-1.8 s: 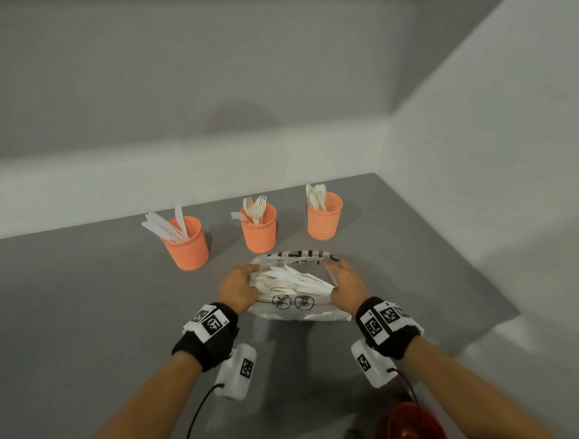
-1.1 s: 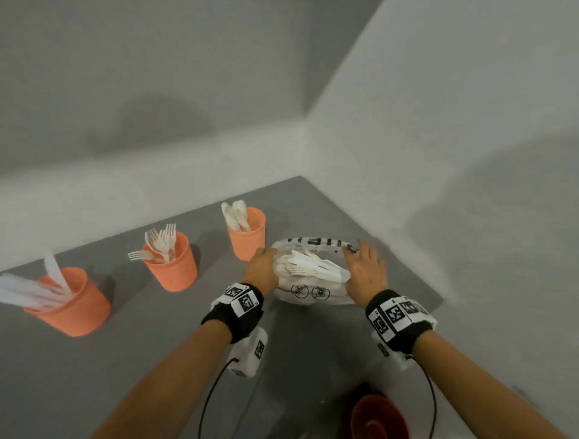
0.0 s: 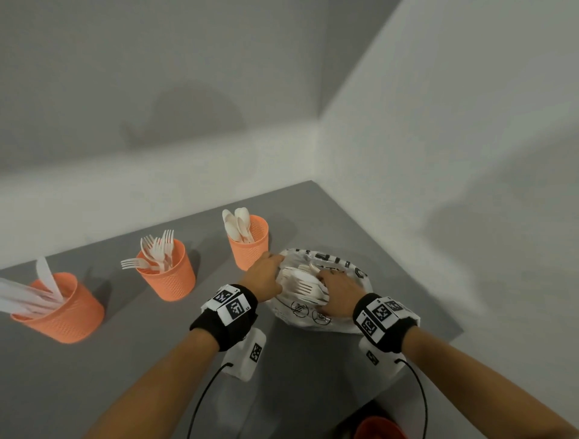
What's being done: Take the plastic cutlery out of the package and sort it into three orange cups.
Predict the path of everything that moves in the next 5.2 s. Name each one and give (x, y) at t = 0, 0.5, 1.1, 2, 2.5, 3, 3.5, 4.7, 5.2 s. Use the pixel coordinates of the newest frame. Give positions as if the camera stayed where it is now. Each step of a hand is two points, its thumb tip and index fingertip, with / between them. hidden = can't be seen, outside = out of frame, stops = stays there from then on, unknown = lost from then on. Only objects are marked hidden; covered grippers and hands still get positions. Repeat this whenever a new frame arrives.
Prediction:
clear printed plastic cutlery bag: (319, 291) (321, 294) (322, 298) (338, 285) stops
bunch of mixed white plastic cutlery: (303, 283) (312, 283) (314, 276) (178, 260) (115, 272) (124, 258) (133, 255) (122, 287) (126, 282)
left hand: (279, 285)/(283, 255) (278, 292)/(281, 262) (280, 298)/(278, 266) (142, 301)/(172, 314) (103, 295)/(120, 310) (152, 307)/(154, 300) (146, 311)/(150, 303) (101, 266)/(100, 260) (92, 259)/(95, 261)
right hand: (312, 307)/(315, 278) (317, 306)/(319, 289) (322, 300)/(317, 281) (159, 253)/(155, 257) (86, 296)/(87, 293) (99, 285)/(101, 280) (109, 277)/(108, 277) (81, 301)/(93, 289) (96, 287)/(99, 287)

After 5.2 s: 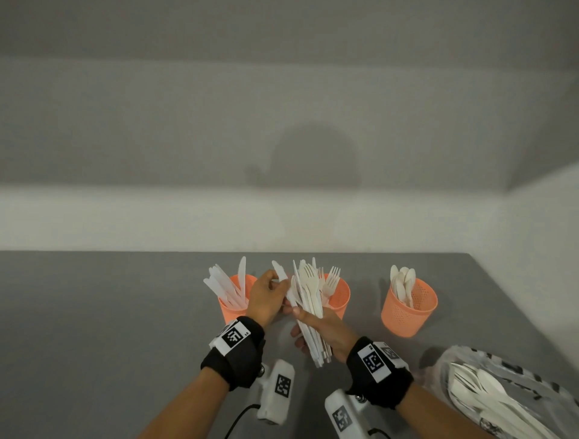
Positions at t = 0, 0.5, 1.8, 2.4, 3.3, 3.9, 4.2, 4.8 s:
bunch of mixed white plastic cutlery: (310, 310) (325, 308) (327, 299) (320, 300) (307, 298) (326, 301) (331, 301) (334, 303)
few white plastic knives: (285, 284) (273, 296) (253, 276) hidden hidden hidden hidden hidden
few white plastic knives: hidden hidden hidden hidden hidden (302, 273) (309, 283) (288, 284)
left hand: (288, 279)/(288, 281) (283, 267)/(286, 272) (241, 241)/(254, 251) (252, 258)/(250, 252) (316, 281)/(318, 282) (305, 263)/(308, 278) (311, 277)/(318, 283) (273, 257)/(281, 263)
right hand: (292, 307)/(290, 306) (306, 307)/(306, 308) (307, 298)/(311, 307) (303, 301)/(321, 316) (295, 315)/(294, 315) (310, 296)/(308, 297) (318, 291)/(315, 309) (314, 291)/(311, 304)

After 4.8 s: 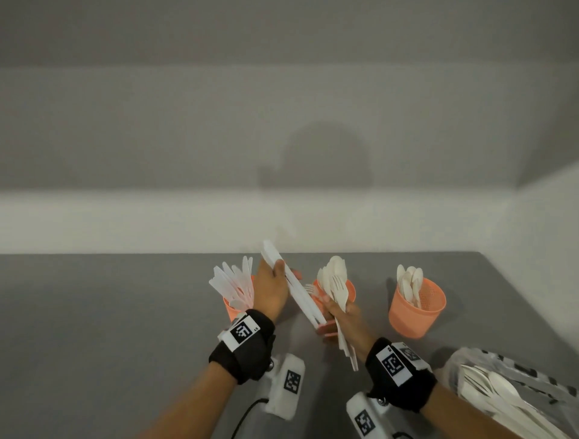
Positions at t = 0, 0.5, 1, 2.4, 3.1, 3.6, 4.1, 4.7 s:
bunch of mixed white plastic cutlery: (339, 303) (337, 297) (342, 300) (342, 294) (337, 296) (336, 307) (352, 308) (398, 321)
few white plastic knives: (293, 284) (249, 273) hidden hidden hidden hidden hidden hidden
few white plastic forks: hidden hidden hidden (292, 290) (315, 291) (310, 294) (317, 298) (339, 311)
left hand: (278, 258)/(287, 264) (252, 265)/(242, 229) (248, 277)/(256, 249) (284, 251)/(298, 258) (329, 291)/(325, 285) (339, 276)/(334, 284) (344, 278)/(345, 287) (345, 284)/(352, 302)
right hand: (320, 291)/(317, 304) (321, 293)/(331, 308) (328, 292)/(330, 308) (344, 295)/(334, 297) (338, 298)/(332, 292) (326, 312)/(342, 323) (347, 292)/(336, 290) (393, 308)/(382, 326)

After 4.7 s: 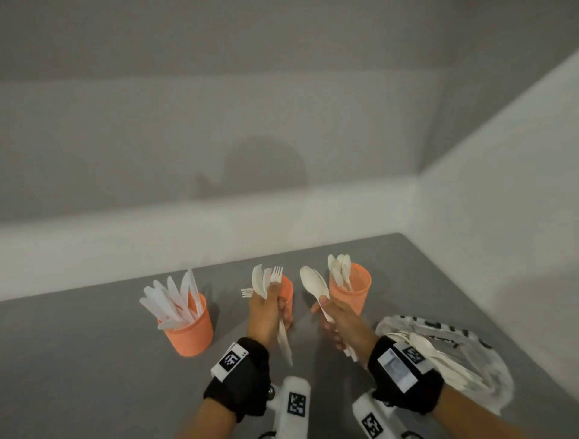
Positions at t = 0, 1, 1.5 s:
bunch of mixed white plastic cutlery: (326, 306) (369, 248) (362, 273)
few white plastic forks: (272, 308) (265, 250) (275, 275)
left hand: (277, 281)/(283, 297) (268, 225)/(279, 248) (281, 263)/(280, 273)
right hand: (321, 295)/(313, 313) (372, 237)/(368, 232) (366, 268)/(356, 260)

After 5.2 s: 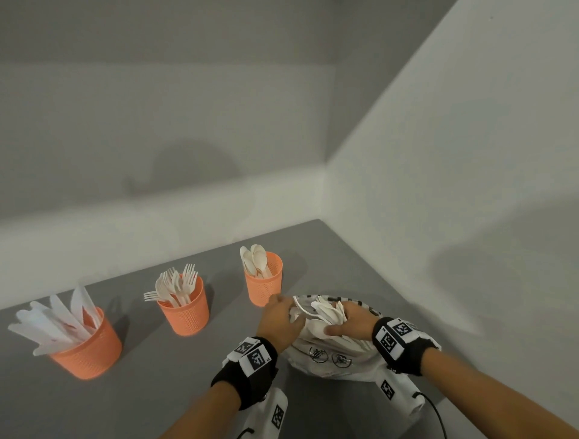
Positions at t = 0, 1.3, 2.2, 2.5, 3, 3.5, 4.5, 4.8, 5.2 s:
clear printed plastic cutlery bag: (337, 340) (282, 315) stops
bunch of mixed white plastic cutlery: (327, 315) (254, 271) (151, 281) (137, 298) (146, 297) (153, 305) (162, 289) (172, 290) (173, 292)
left hand: (302, 313)/(298, 301) (228, 297)/(260, 308) (136, 308)/(162, 295) (167, 323)/(165, 321) (174, 337)/(166, 320) (118, 262)/(122, 269) (138, 273)/(135, 288) (134, 286)/(147, 297) (129, 287)/(141, 293)
right hand: (321, 331)/(323, 322) (235, 260)/(243, 258) (122, 295)/(126, 291) (106, 311)/(113, 316) (128, 309)/(124, 309) (136, 321)/(126, 313) (141, 293)/(144, 291) (146, 296)/(152, 283) (150, 301)/(155, 287)

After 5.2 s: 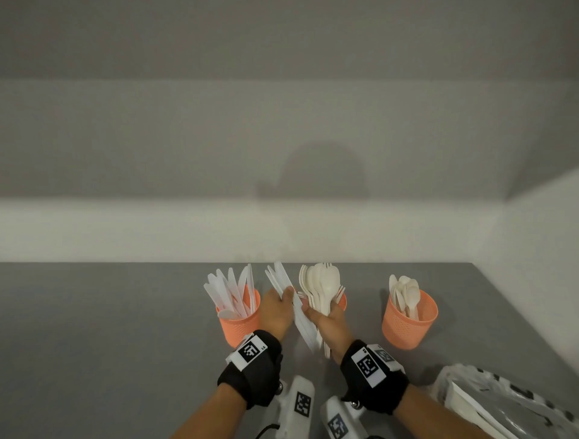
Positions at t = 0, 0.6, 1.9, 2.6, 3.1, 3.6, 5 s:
bunch of mixed white plastic cutlery: (321, 301) (318, 303) (317, 301) (330, 303) (318, 301) (320, 304) (386, 301)
few white plastic knives: (294, 305) (277, 305) hidden hidden hidden hidden hidden
few white plastic forks: hidden hidden hidden (276, 285) (287, 305) (285, 313) (329, 290)
left hand: (290, 285)/(298, 294) (271, 276)/(278, 278) (280, 255)/(282, 257) (275, 264)/(287, 263) (313, 287)/(311, 287) (283, 292)/(297, 299) (335, 287)/(333, 287)
right hand: (301, 304)/(306, 290) (300, 306)/(299, 305) (298, 293)/(297, 301) (315, 304)/(312, 302) (301, 299)/(301, 294) (306, 297)/(298, 304) (363, 293)/(373, 309)

